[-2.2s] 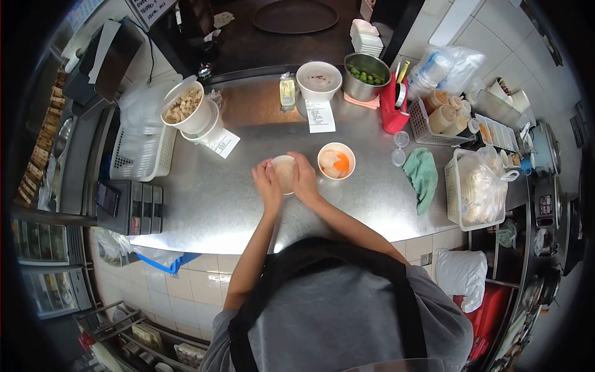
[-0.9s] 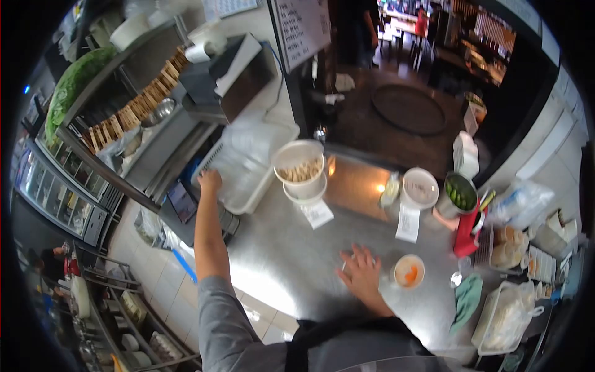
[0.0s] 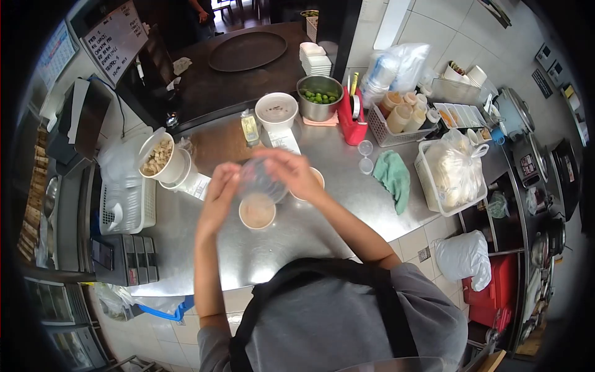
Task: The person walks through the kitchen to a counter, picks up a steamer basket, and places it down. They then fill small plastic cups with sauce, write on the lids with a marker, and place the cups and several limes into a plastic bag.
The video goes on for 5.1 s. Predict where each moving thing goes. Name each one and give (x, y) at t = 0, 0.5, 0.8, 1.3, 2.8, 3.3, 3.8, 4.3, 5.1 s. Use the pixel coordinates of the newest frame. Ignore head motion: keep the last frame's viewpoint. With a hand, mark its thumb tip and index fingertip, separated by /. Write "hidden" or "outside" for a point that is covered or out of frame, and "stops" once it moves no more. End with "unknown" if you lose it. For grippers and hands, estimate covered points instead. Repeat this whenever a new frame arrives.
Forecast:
paper cup of pale food: (258, 212) (258, 212) (258, 212) (258, 212) (258, 212) (258, 212) (258, 212) (258, 212) (313, 171)
clear plastic lid: (261, 180) (306, 184) (306, 185) (317, 180) (317, 180) (317, 180) (317, 180) (317, 180) hidden
strip of clear tape: hidden hidden hidden hidden hidden (372, 122) (378, 172) (254, 210) hidden
left hand: (235, 176)/(239, 171) (290, 175)/(289, 172) (292, 170)/(281, 169) (327, 142)/(317, 135) (296, 180)/(293, 174) (360, 124)/(360, 129) (359, 131)/(356, 132) (232, 205)/(225, 206) (322, 194)/(294, 169)
right hand: (270, 164)/(263, 151) (317, 171)/(312, 170) (308, 166)/(303, 173) (364, 119)/(370, 116) (330, 179)/(328, 178) (374, 129)/(384, 121) (384, 183)/(384, 180) (282, 212)/(281, 213) (327, 164)/(320, 163)

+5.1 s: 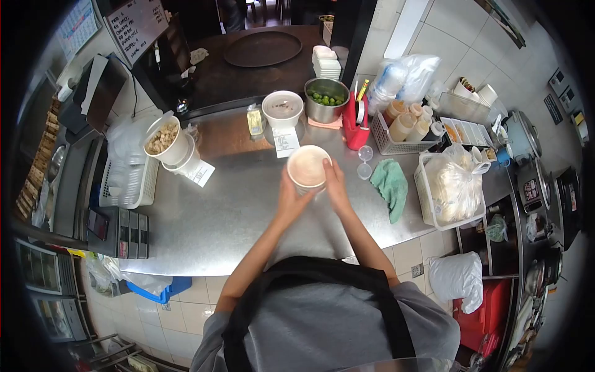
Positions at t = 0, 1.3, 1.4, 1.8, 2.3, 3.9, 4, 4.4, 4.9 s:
paper cup of pale food: (308, 167) (312, 113) stops
white order ticket: hidden (56, 93) (56, 93) (133, 76) (330, 102) hidden hidden hidden hidden
left hand: (314, 192)/(290, 164) (145, 67)/(135, 62) (99, 65)/(85, 63) (82, 91)/(77, 71) (301, 139)/(325, 105) unknown
right hand: (322, 162)/(316, 161) (338, 115)/(339, 115) (342, 118)/(351, 118) (271, 125)/(298, 95) (338, 134)/(330, 117) unknown

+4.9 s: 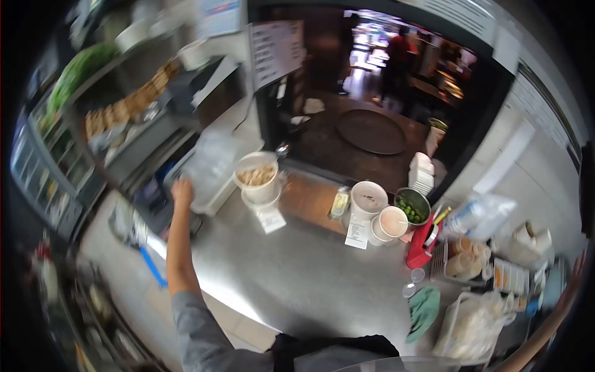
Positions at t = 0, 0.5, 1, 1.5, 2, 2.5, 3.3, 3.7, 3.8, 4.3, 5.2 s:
left hand: (188, 187)/(189, 183) (188, 183)/(184, 179) (391, 347)/(402, 343) unknown

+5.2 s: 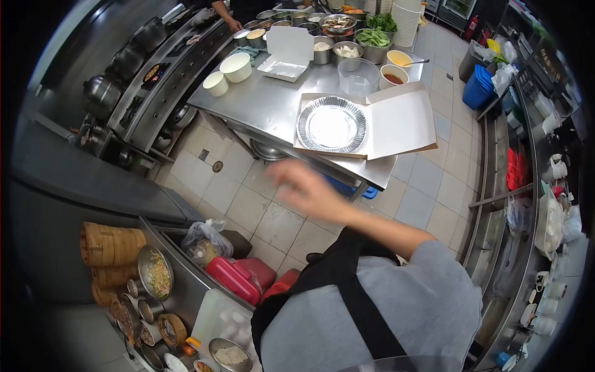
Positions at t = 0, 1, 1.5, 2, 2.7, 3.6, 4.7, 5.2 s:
cardboard box with foil plate: (364, 125) (367, 119) (276, 97) (284, 104) (300, 89) stops
clear plastic tub: (358, 79) (358, 79) (356, 77) (325, 72) hidden hidden hidden hidden

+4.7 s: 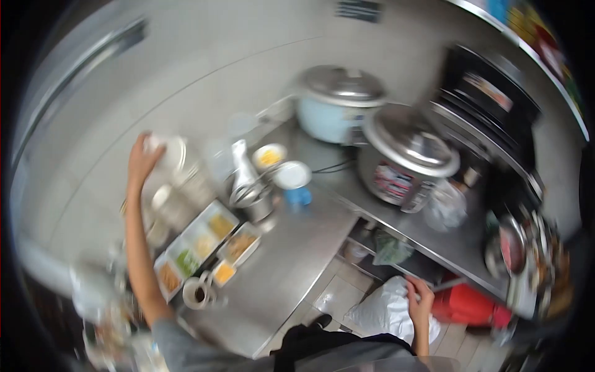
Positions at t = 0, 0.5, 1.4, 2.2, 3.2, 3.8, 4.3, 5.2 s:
empty white paper cup: (167, 152) (443, 309) hidden hidden hidden hidden hidden hidden
yellow marker: hidden hidden hidden hidden hidden (92, 328) (92, 328) (91, 315)
left hand: (163, 153)/(150, 139) (433, 325)/(445, 291) outside unknown
right hand: (410, 285)/(408, 278) (440, 331)/(430, 329) unknown

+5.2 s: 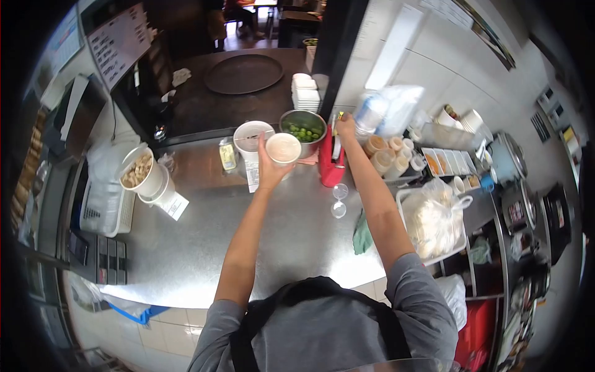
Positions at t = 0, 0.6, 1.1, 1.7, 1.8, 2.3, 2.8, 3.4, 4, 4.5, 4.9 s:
paper cup of pale food: (283, 149) (285, 196) (294, 199) stops
yellow marker: (340, 117) (317, 155) (338, 194) (315, 177) (308, 184) (302, 186) (303, 185) (305, 183) (304, 182) (318, 157) (304, 142)
black marker cap: hidden (302, 180) (315, 222) (263, 202) (265, 205) (266, 205) (266, 205) (266, 205) (266, 205) (252, 178) (255, 164)
left hand: (294, 162)/(262, 134) (300, 211)/(276, 187) (318, 230)/(309, 231) (282, 207)/(270, 207) (287, 210)/(274, 209) (286, 207)/(274, 210) (286, 207)/(274, 210) (286, 207)/(274, 211) (286, 207)/(274, 210) (269, 183)/(255, 183) (275, 167)/(260, 169)
right hand: (332, 119)/(343, 113) (323, 146)/(322, 141) (332, 180)/(332, 202) (318, 164)/(299, 177) (294, 175)/(291, 182) (288, 192)/(297, 194) (290, 190)/(298, 193) (291, 188)/(300, 191) (293, 187)/(300, 190) (301, 150)/(302, 157) (287, 140)/(291, 148)

